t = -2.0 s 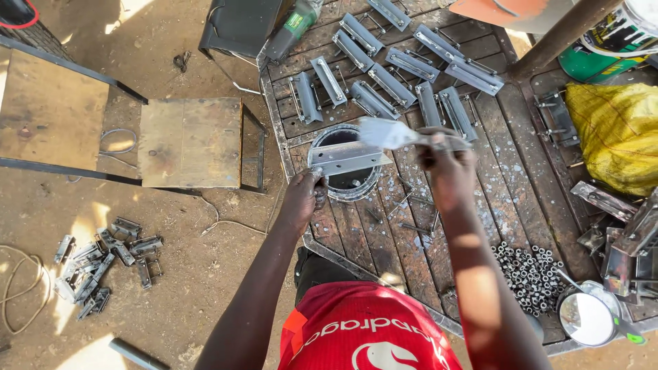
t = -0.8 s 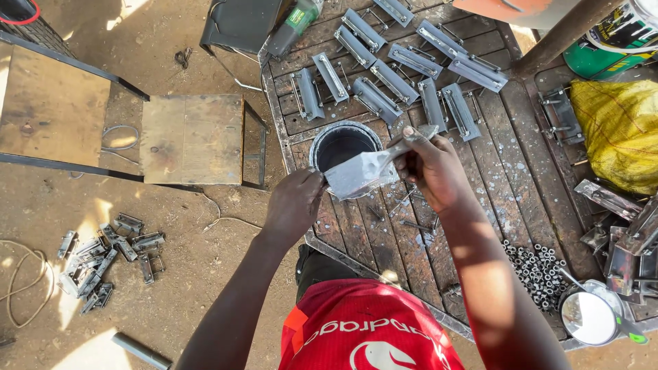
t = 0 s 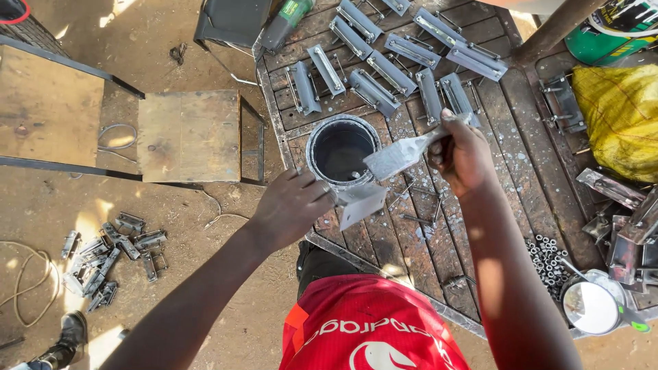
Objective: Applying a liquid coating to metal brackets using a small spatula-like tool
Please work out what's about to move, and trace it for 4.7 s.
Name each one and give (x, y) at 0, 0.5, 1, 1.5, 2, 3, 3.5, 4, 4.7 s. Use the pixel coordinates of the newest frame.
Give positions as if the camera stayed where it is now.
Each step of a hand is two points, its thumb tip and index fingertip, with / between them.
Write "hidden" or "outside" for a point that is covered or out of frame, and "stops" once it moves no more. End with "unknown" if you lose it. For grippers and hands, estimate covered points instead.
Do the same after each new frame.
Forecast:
grey paint-covered flat brush: (416, 147) (408, 166) (369, 125) (355, 145) (356, 139) stops
grey angle bracket with holes: (361, 203) (359, 200) (300, 160) (288, 166) (324, 170) (360, 204) (354, 188) (357, 193) (369, 180)
narrow metal strip with two bolts: (435, 211) (435, 211) (435, 211) (435, 211) (435, 211) (435, 211) (435, 211) (432, 208) (449, 183)
left hand: (321, 199)/(333, 197) (318, 190)/(326, 189) (264, 186)/(270, 175) (261, 194)/(273, 200) (306, 187)/(319, 193) (338, 192)/(341, 185) (318, 179)/(321, 182) (318, 177)/(318, 182) (331, 162)/(336, 168)
right hand: (446, 114)/(440, 131) (428, 137)/(427, 150) (381, 156)/(368, 139) (357, 183)/(361, 161) (310, 198)/(320, 192) (352, 189)/(357, 187) (427, 174)/(428, 175) (431, 213)/(442, 212) (451, 188)/(444, 173)

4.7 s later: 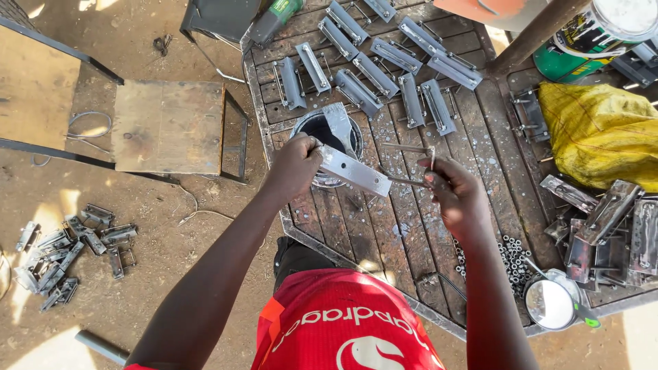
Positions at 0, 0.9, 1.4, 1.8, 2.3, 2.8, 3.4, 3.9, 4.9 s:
grey angle bracket with holes: (354, 172) (359, 170) (358, 169) (358, 171) (380, 185) (348, 177) (344, 173) (375, 155) (386, 150)
narrow metal strip with two bolts: (430, 168) (382, 174) (372, 175) (364, 173) (383, 188) (355, 172) (348, 160) (381, 143) (395, 137)
narrow metal strip with two bolts: (375, 191) (375, 191) (375, 191) (375, 191) hidden hidden (419, 198) (423, 181) (429, 168)
left hand: (318, 153)/(322, 159) (329, 148)/(331, 153) (326, 148)/(331, 152) (329, 152)/(334, 152) (350, 160)/(351, 164) (307, 171)/(312, 175) (315, 195)/(318, 195) (341, 182)/(345, 175) (351, 179)/(357, 173)
right hand: (431, 180)/(424, 165) (398, 183)/(394, 178) (393, 184)/(388, 177) (392, 183)/(382, 179) (385, 182)/(391, 161) (386, 207)/(380, 198) (427, 191)/(419, 188) (426, 178)/(420, 170) (432, 166)/(425, 162)

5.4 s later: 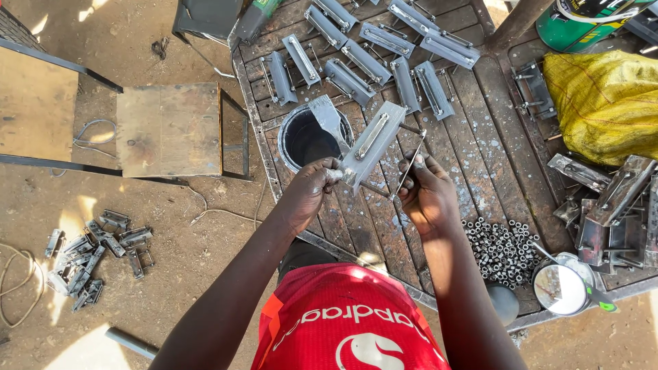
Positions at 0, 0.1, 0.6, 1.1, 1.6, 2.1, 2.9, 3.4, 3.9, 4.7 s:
grey angle bracket with holes: (373, 146) (374, 146) (373, 145) (367, 141) (360, 149) (361, 179) (375, 168) (390, 155) (395, 151) (381, 159)
narrow metal strip with two bolts: (372, 136) (372, 135) (373, 136) (367, 134) (363, 142) (365, 174) (380, 166) (393, 157) (397, 152) (381, 149)
narrow metal strip with two bolts: (409, 164) (409, 164) (401, 160) (388, 154) (373, 161) (363, 196) (369, 175) (378, 153) (383, 151) (372, 139)
left hand: (338, 176)/(344, 169) (337, 175)/(343, 167) (340, 178)/(348, 173) (339, 177)/(345, 174) (332, 179)/(340, 173) (321, 185)/(330, 187) (371, 198)/(365, 193) (393, 175)/(371, 172) (402, 163)/(375, 169) (383, 159)/(366, 163)
right hand: (417, 160)/(409, 156) (418, 159)/(410, 157) (410, 157)/(410, 153) (394, 171)/(395, 162) (375, 189)/(379, 181) (373, 196)/(370, 162) (375, 193)/(397, 181) (392, 190)/(398, 177) (402, 190)/(400, 171) (389, 193)/(390, 176)

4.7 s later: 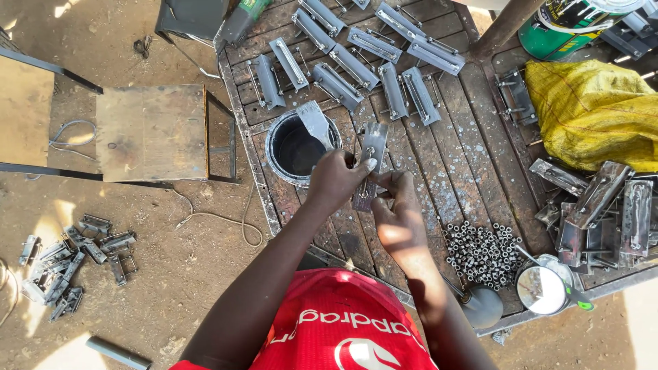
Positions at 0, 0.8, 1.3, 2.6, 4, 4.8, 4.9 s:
grey paint-covered flat brush: (319, 128) (324, 126) (305, 131) (356, 122) (367, 121) (375, 109) (372, 108)
grey angle bracket with holes: (370, 164) (268, 161) (247, 148) (287, 158) (281, 161) (282, 155) (283, 154)
narrow metal strip with two bolts: (370, 154) (266, 161) (246, 152) (282, 161) (284, 154) stops
narrow metal strip with two bolts: (361, 144) (254, 152) (234, 143) (278, 146) (280, 141) hidden hidden
left hand: (373, 164)/(355, 168) (270, 169)/(246, 166) (247, 162)/(224, 156) (280, 168)/(267, 151) (283, 155)/(269, 152) (272, 143)/(280, 151) (275, 142)/(283, 150)
right hand: (379, 199)/(379, 181) (340, 145)/(346, 142) (306, 128)/(308, 121) (382, 107)/(380, 110) (392, 114)/(385, 111) (407, 115)/(403, 103) (401, 113)/(397, 101)

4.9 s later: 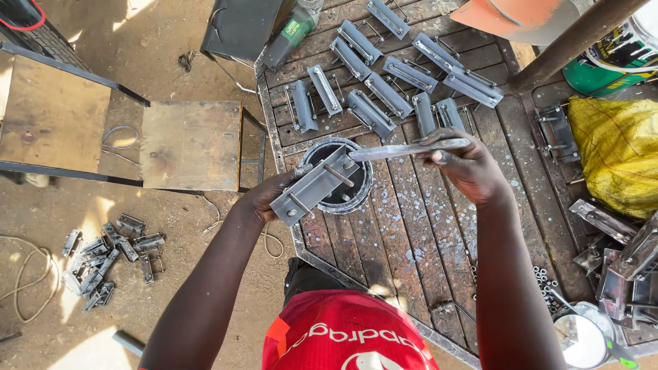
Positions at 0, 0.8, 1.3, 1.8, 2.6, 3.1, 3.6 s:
grey paint-covered flat brush: (406, 150) (400, 138) (407, 127) (443, 116) (437, 138) (436, 146) (431, 197)
grey angle bracket with holes: (315, 186) (320, 184) (319, 180) (328, 183) (333, 188) (335, 188) (327, 182)
narrow metal strip with two bolts: (314, 183) (319, 180) (317, 176) (316, 176) (337, 182) (340, 182) (325, 183)
narrow metal strip with two bolts: hidden hidden hidden hidden (333, 167) (335, 166) (316, 163)
left hand: (308, 174)/(315, 181) (316, 173)/(322, 181) (315, 169)/(320, 177) (320, 168)/(324, 176) (337, 189)/(323, 171) (340, 189)/(325, 172) (333, 174)/(308, 183)
right hand: (436, 156)/(432, 143) (423, 143)/(419, 131) (431, 130)/(427, 117) (467, 113)/(465, 111) (464, 127)/(458, 124) (466, 142)/(459, 137) (457, 192)/(455, 196)

